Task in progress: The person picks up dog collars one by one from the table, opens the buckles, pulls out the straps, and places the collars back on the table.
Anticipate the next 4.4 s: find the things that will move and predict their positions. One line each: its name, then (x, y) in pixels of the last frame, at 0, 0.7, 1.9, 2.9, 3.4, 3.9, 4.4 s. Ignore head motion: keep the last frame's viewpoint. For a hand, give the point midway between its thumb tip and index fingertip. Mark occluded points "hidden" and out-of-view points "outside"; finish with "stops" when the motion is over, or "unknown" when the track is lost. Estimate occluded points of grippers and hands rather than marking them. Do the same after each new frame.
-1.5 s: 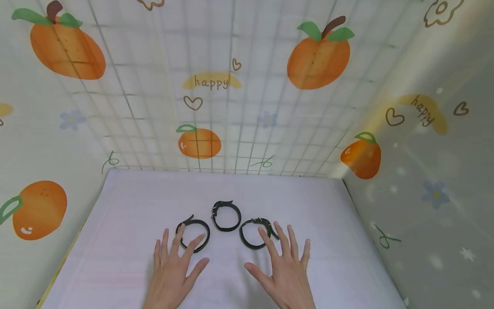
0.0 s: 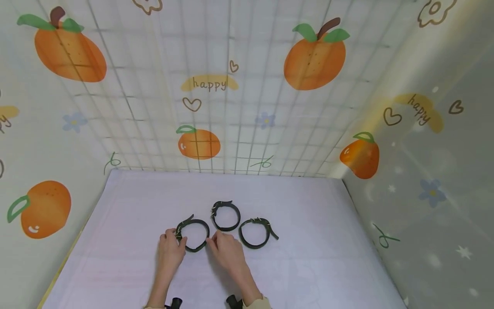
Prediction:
olive green dog collar: (193, 235) (197, 236) (217, 241) (225, 240) stops
left hand: (198, 231) (200, 231) (226, 231) (233, 227) (234, 225) stops
right hand: (228, 237) (229, 239) (245, 231) (237, 230) stops

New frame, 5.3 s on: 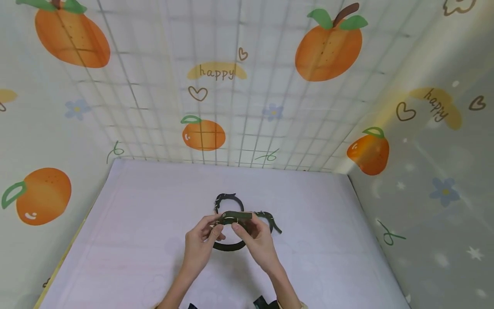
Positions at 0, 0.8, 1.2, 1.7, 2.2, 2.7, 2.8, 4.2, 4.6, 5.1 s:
left hand: (241, 218) (245, 222) (245, 220) (242, 218) (242, 217) (244, 219) (244, 219) (229, 222) (235, 224) (235, 222)

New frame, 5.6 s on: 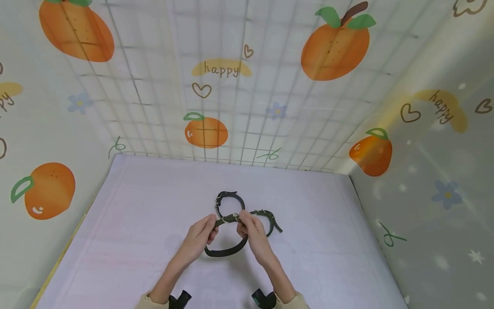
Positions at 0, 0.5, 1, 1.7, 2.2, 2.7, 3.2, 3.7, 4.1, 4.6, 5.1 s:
olive green dog collar: (227, 235) (234, 248) (232, 197) (240, 177) stops
left hand: (234, 221) (226, 208) (205, 185) (210, 169) (214, 170) (213, 171) (213, 172) (218, 171) (230, 178) (236, 191) (237, 196)
right hand: (258, 217) (272, 197) (299, 176) (303, 176) (305, 179) (305, 180) (305, 180) (302, 174) (282, 176) (262, 190) (256, 198)

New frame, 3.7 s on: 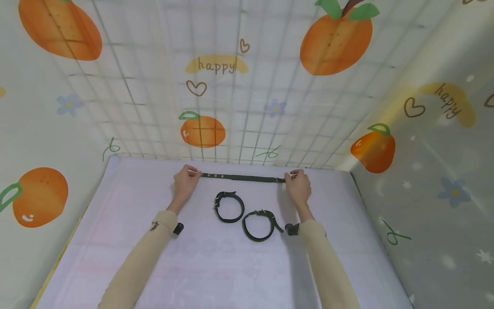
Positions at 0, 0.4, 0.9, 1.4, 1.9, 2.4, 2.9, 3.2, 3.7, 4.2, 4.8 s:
black dog collar: (229, 207) (229, 207) (229, 207) (230, 209) (232, 205) (226, 212) (222, 217) (222, 216) (227, 220) stops
left hand: (216, 171) (228, 179) (235, 191) (236, 197) (235, 193) (230, 199) (229, 200) (230, 198) (239, 203) stops
right hand: (302, 173) (282, 175) (261, 190) (255, 198) (259, 192) (257, 199) (252, 212) (252, 209) (244, 205) stops

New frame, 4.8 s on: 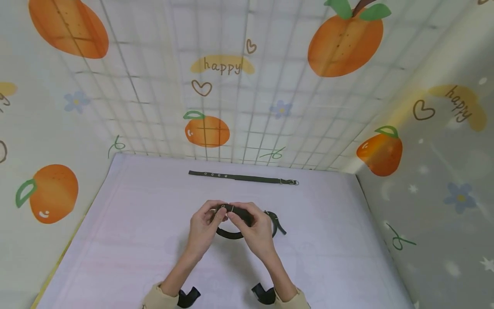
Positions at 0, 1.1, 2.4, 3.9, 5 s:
left hand: (243, 205) (244, 205) (243, 205) (242, 206) (250, 214)

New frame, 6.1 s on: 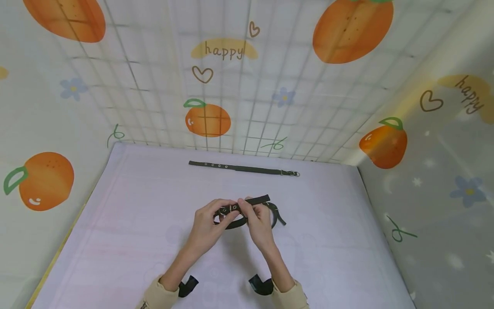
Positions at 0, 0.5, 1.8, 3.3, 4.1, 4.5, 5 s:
black dog collar: (234, 215) (234, 216) (228, 225) stops
left hand: (253, 207) (253, 206) (243, 200) stops
right hand: (260, 207) (257, 207) (247, 202) (244, 207) (250, 206) (251, 204) (248, 206)

